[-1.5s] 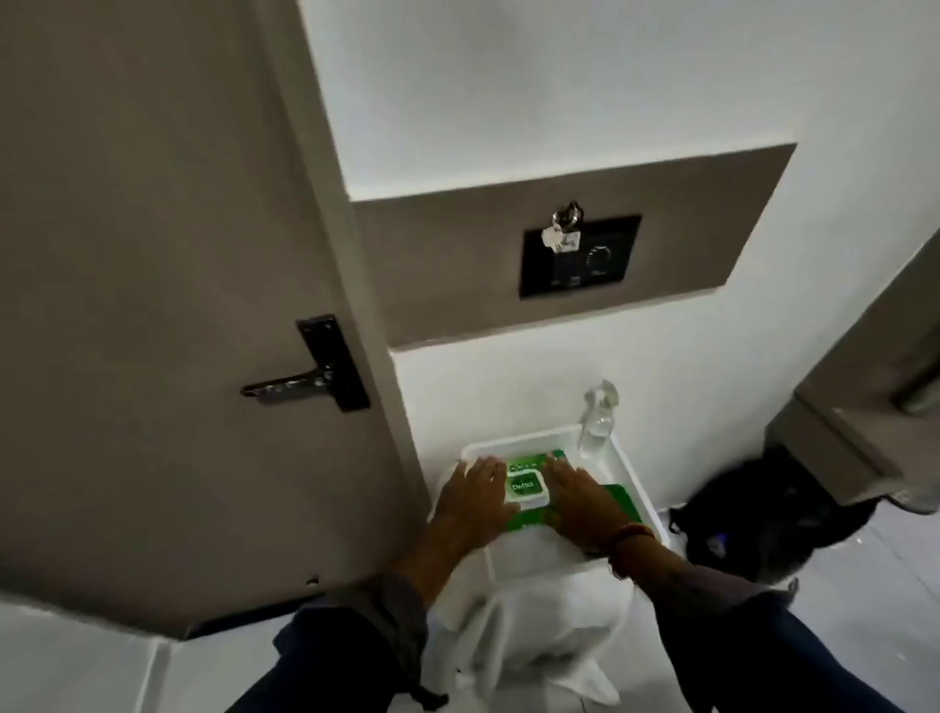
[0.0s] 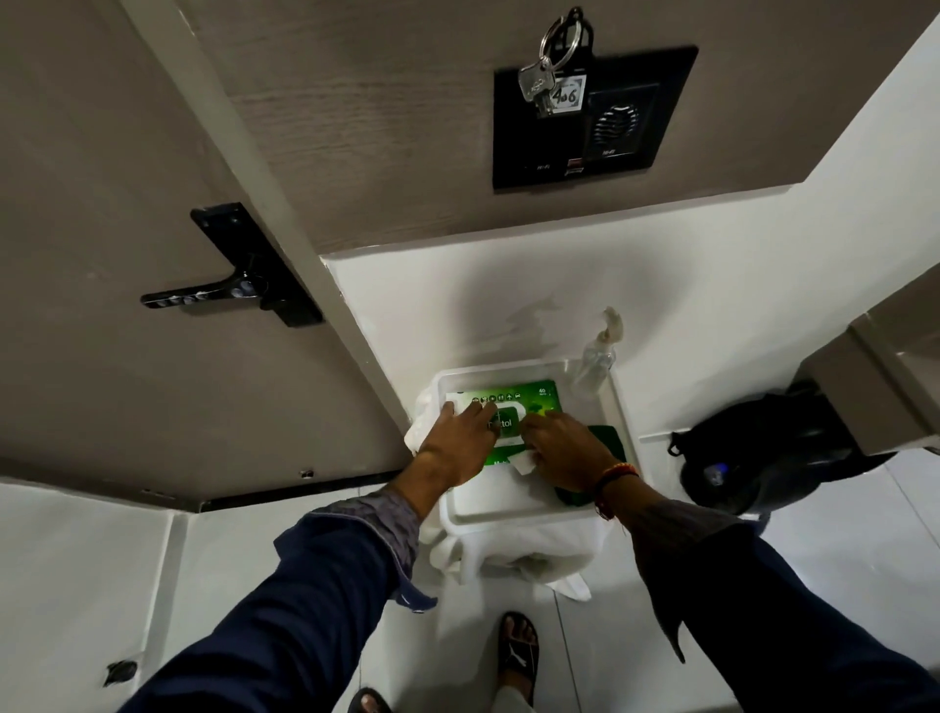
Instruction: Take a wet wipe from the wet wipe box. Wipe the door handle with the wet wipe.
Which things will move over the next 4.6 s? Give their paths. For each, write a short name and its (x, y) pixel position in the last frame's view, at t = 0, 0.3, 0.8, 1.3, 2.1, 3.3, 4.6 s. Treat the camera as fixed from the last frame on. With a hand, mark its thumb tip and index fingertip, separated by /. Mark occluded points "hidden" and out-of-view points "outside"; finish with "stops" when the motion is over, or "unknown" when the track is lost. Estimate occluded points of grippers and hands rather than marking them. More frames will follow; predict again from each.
white wet wipe: (523, 462) (492, 400) (332, 361) (215, 372) (208, 337) (211, 347) (152, 283)
left hand: (480, 441)/(488, 426) (457, 403)/(458, 413) (315, 348)/(322, 361) (199, 353)/(216, 354) (165, 338)/(168, 300) (150, 328)/(163, 328) (171, 281)/(137, 315)
right hand: (534, 446)/(529, 442) (509, 410)/(515, 414) (351, 370)/(340, 366) (212, 352)/(216, 378) (251, 307)/(220, 316) (248, 314)/(250, 313) (265, 189)/(213, 74)

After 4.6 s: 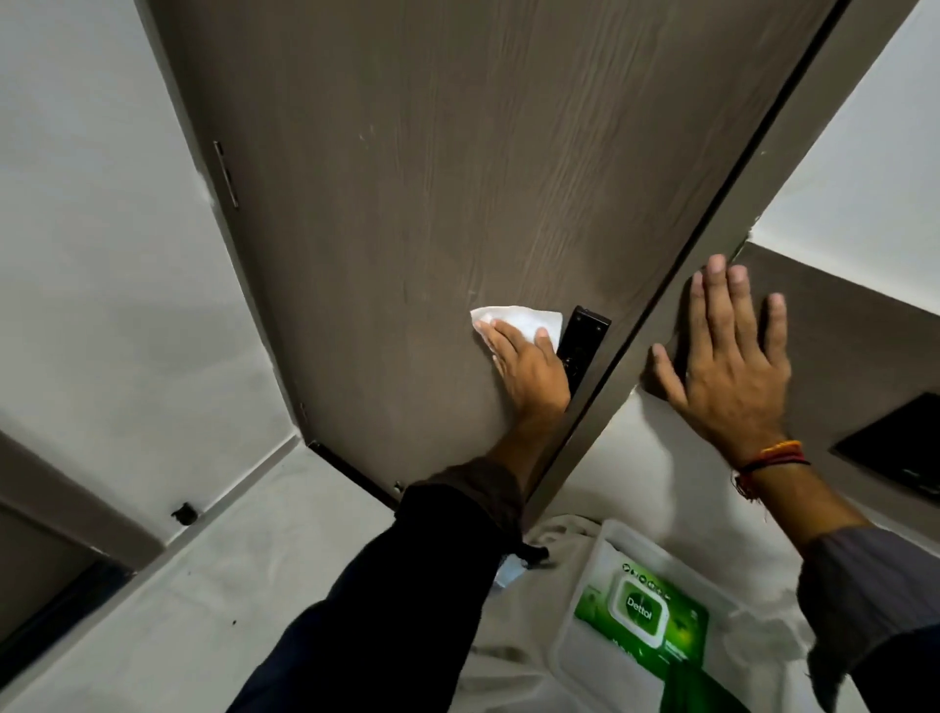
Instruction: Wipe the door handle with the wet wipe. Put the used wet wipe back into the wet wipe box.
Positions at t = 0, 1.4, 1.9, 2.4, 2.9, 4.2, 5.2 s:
white wet wipe: (517, 328) (518, 332) (527, 349) (555, 364) (563, 366) (557, 358) (654, 589)
left hand: (532, 336)/(488, 337) (549, 351)/(518, 321) (534, 354)/(528, 328) (553, 374)/(548, 345) (553, 392)/(559, 356) (540, 373)/(554, 350) (652, 561)/(654, 539)
right hand: (663, 339)/(707, 273) (680, 339)/(719, 285) (679, 339)/(720, 286) (679, 339)/(721, 285) (676, 342)/(717, 284) (603, 389)/(627, 349) (682, 614)/(682, 593)

